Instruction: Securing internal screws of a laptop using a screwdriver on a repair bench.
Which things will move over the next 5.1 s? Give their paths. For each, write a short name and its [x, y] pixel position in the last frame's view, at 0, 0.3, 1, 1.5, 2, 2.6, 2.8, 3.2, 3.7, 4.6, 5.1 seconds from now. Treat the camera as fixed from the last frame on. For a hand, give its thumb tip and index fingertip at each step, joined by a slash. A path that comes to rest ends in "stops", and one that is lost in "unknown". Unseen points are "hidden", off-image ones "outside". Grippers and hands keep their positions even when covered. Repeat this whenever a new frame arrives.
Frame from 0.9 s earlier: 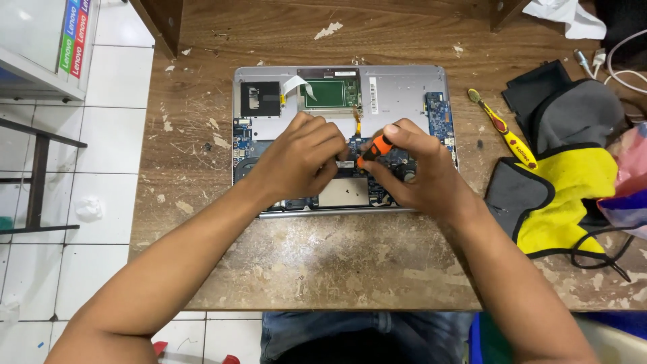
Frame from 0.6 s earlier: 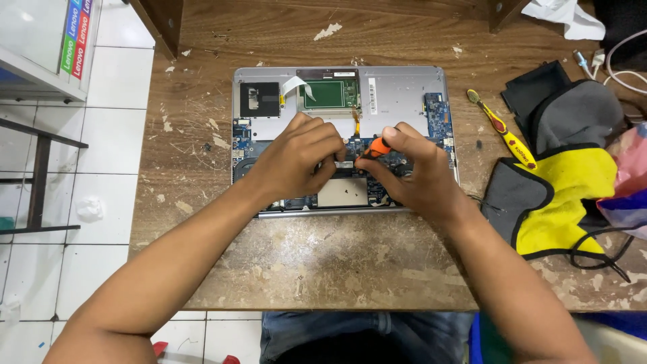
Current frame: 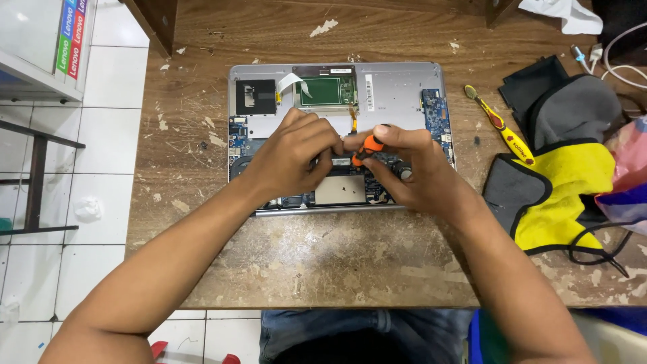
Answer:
orange and black screwdriver: [370, 146] [372, 146] [370, 150] [370, 145] [371, 145] [368, 150] [371, 145] [369, 146] [370, 146] [348, 148] [324, 151]
left hand: [327, 150]/[336, 155] [316, 132]/[333, 134] [317, 134]/[332, 141] [317, 134]/[331, 143] [318, 134]/[332, 144] [318, 134]/[331, 143] [319, 134]/[332, 144] [319, 135]/[331, 144] [319, 135]/[332, 144] [301, 122]/[324, 130] [299, 123]/[321, 132]
right hand: [361, 163]/[374, 129] [363, 160]/[386, 130] [364, 167]/[376, 133] [362, 164]/[380, 127] [363, 163]/[378, 126] [358, 165]/[375, 139] [360, 164]/[380, 124] [357, 163]/[376, 127] [359, 163]/[381, 128] [340, 161]/[368, 123] [320, 165]/[326, 133]

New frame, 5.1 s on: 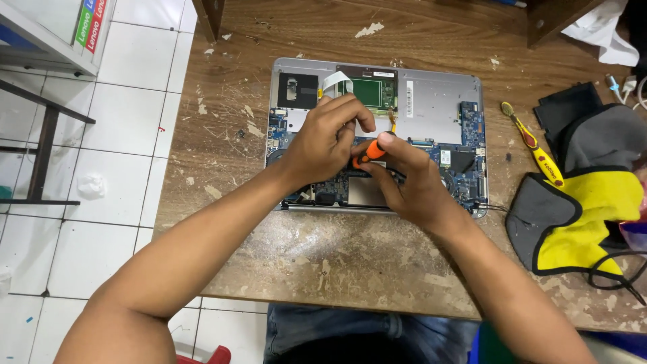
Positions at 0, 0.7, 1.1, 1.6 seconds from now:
orange and black screwdriver: [372, 151] [443, 136] [439, 137] [458, 127]
left hand: [348, 120]/[371, 132] [364, 142]/[380, 157] [365, 142]/[376, 161] [387, 171]/[388, 163]
right hand: [363, 164]/[380, 133] [424, 153]/[468, 103] [421, 154]/[457, 106] [433, 145]/[494, 94]

